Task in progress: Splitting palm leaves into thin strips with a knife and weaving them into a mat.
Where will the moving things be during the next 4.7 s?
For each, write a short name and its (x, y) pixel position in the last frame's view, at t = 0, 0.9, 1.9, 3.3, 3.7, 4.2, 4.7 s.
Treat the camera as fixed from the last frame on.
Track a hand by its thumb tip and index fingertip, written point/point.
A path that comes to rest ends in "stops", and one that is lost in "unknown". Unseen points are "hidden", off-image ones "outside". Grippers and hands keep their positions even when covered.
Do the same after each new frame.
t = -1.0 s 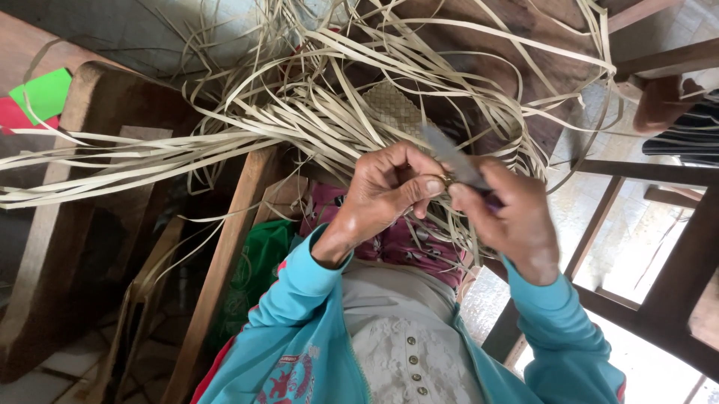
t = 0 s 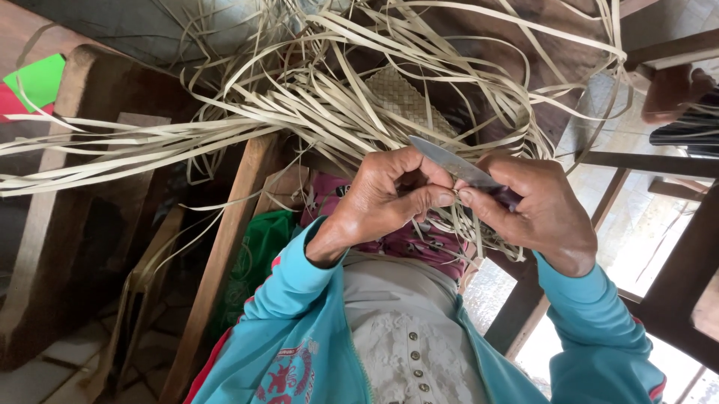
small knife with purple handle: (465, 173) (467, 183) (448, 193) (465, 195) (465, 196) (475, 190) (461, 192)
left hand: (450, 197)/(447, 191) (441, 196)/(444, 183) (437, 194)/(442, 189) (440, 197)/(451, 193) (440, 197)/(446, 195) (442, 199)/(447, 193) (435, 195)/(444, 189)

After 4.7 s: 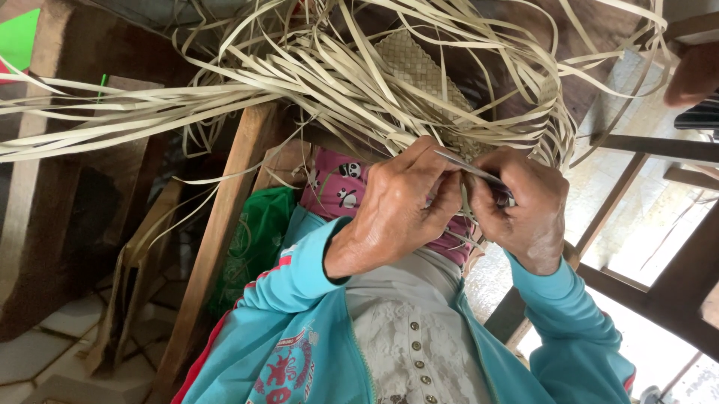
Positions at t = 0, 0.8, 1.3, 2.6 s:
small knife with purple handle: (477, 173) (482, 170) (510, 148) (491, 170)
thin palm leaf strip: (464, 183) (465, 180) (474, 171) (477, 182)
left hand: (450, 176)/(461, 169) (442, 178)/(459, 167) (464, 169)/(471, 169) (474, 179)/(479, 180)
right hand: (474, 170)/(478, 173) (471, 176)/(478, 174) (487, 169)/(484, 165) (486, 190)/(487, 161)

